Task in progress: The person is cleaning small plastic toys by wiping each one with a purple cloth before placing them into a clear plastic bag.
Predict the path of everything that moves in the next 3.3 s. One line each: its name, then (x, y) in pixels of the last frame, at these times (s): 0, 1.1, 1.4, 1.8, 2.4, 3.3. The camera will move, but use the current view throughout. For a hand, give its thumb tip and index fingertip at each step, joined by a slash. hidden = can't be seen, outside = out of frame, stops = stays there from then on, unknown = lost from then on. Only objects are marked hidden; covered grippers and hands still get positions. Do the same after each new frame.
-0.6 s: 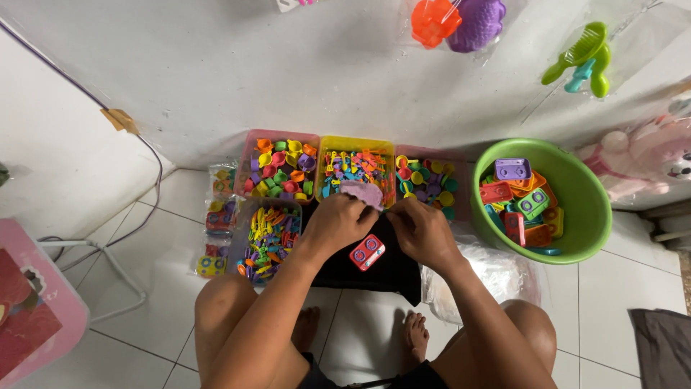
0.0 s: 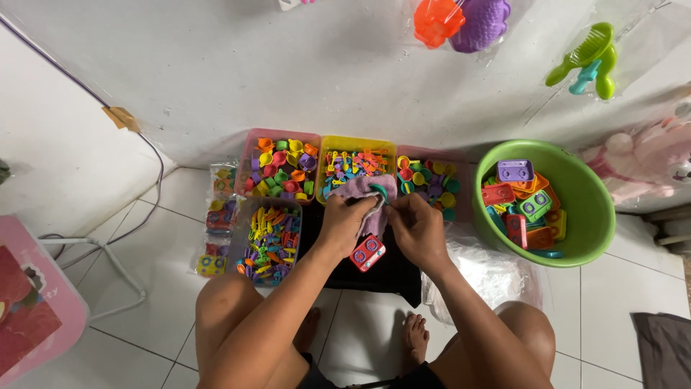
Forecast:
purple cloth: (364, 194) (372, 189) (381, 194) (382, 201) (391, 200) (367, 188)
small teal toy cup: (379, 191) (379, 187) (380, 179) (399, 183) (423, 182) (385, 197)
left hand: (379, 199)/(379, 195) (382, 194)/(374, 184) (387, 196)/(384, 196) (392, 197)/(389, 215) (396, 205)/(392, 218) (377, 198)/(371, 219)
right hand: (388, 210)/(390, 209) (395, 207)/(392, 210) (392, 209)/(394, 215) (403, 193)/(404, 198) (423, 183)/(426, 190) (392, 205)/(387, 198)

